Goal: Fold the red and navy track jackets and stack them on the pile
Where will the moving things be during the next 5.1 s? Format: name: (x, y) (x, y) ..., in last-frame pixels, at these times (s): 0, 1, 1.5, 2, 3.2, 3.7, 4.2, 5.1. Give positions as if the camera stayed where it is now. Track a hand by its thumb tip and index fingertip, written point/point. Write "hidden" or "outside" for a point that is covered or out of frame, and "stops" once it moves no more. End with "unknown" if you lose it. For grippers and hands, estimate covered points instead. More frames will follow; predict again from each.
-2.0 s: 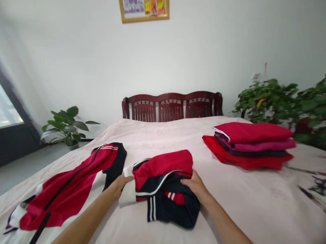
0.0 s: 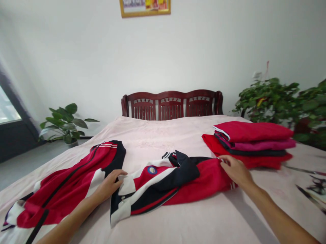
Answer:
red, navy and white track jacket with badge: (173, 183) (181, 187) (182, 177) (181, 185) (178, 190) (180, 193) (178, 174) (179, 170)
red, navy and white track jacket with black zipper: (69, 186) (69, 186) (69, 186) (69, 186) (69, 186) (69, 186) (69, 186) (62, 184)
left hand: (122, 182)/(127, 176) (136, 197)/(138, 199) (129, 185)/(129, 175) (129, 173)/(127, 171) (126, 196)/(130, 181) (130, 197)/(136, 193) (131, 154)/(131, 154) (83, 172)/(85, 173)
right hand: (224, 161)/(220, 158) (172, 162)/(177, 158) (240, 138)/(238, 139) (219, 166)/(218, 168) (241, 160)/(232, 153) (208, 205)/(204, 191) (198, 120)/(193, 121) (198, 192)/(188, 174)

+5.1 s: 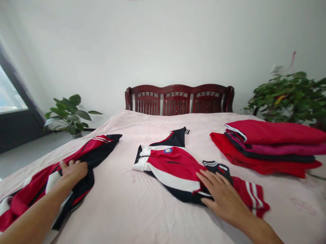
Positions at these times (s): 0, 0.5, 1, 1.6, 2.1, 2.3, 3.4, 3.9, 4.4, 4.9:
red, navy and white track jacket with black zipper: (59, 180) (50, 192) stops
left hand: (84, 166)/(86, 166) (138, 179)/(139, 169) (137, 180)/(137, 169) (136, 179)/(137, 169) stops
right hand: (207, 197)/(197, 176) (208, 198)/(203, 196) stops

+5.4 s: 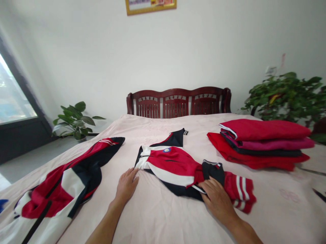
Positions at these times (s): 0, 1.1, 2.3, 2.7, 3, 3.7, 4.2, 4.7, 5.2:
red, navy and white track jacket with badge: (183, 167) (183, 167) (183, 167) (183, 167) (183, 167) (183, 167) (183, 169) (179, 159) (178, 173)
left hand: (136, 176)/(137, 169) (136, 176)/(137, 169) (136, 176)/(138, 169) (135, 176)/(137, 169) (136, 176)/(137, 169) (136, 176)/(137, 168) (138, 174)/(142, 164) (134, 155)/(137, 155) (127, 181)/(134, 178)
right hand: (204, 191)/(197, 187) (205, 191)/(197, 187) (205, 191)/(197, 187) (204, 191)/(198, 188) (205, 191)/(197, 188) (202, 191)/(197, 187) (243, 183)/(245, 174) (235, 156)/(231, 147) (242, 182)/(236, 178)

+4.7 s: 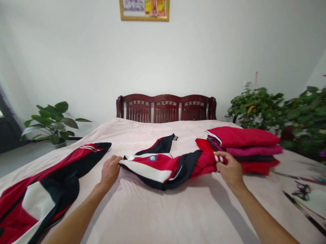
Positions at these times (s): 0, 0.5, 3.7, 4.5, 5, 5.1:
red, navy and white track jacket with badge: (168, 167) (166, 181) (172, 194) (166, 179) stops
left hand: (120, 163)/(124, 163) (110, 193)/(119, 189) (121, 167)/(124, 166) (134, 157)/(132, 149) (133, 172)/(136, 171) (134, 179)/(138, 177)
right hand: (220, 163)/(217, 154) (227, 188)/(221, 185) unknown

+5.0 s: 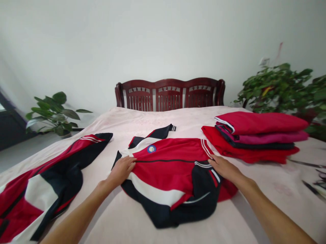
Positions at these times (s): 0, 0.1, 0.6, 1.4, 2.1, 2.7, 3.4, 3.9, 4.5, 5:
red, navy and white track jacket with badge: (171, 169) (171, 170) (173, 174) (175, 169) (175, 169) (173, 174) (172, 175) (172, 174) (170, 176) (172, 177)
left hand: (135, 163)/(139, 161) (137, 170)/(142, 168) (150, 211)/(160, 207) (141, 181)/(143, 179) (130, 184)/(138, 174) (108, 191)/(115, 192) (116, 198)/(120, 192) (107, 188)/(114, 184) (102, 199)/(105, 206) (122, 195)/(128, 195)
right hand: (209, 159)/(207, 156) (212, 165)/(210, 161) (223, 190)/(207, 176) unknown

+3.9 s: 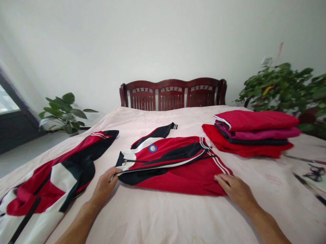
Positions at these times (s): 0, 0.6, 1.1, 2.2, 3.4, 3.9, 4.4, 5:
left hand: (117, 175)/(122, 172) (113, 184)/(115, 190) (130, 181)/(135, 181) (125, 190)/(139, 182) (158, 142)/(157, 140) (157, 140)/(156, 138) unknown
right hand: (216, 177)/(214, 180) (217, 176)/(215, 178) (217, 176)/(216, 179) (214, 170)/(208, 162) (202, 143)/(207, 145) (207, 144)/(208, 146) (185, 146)/(186, 140) (185, 145)/(186, 140)

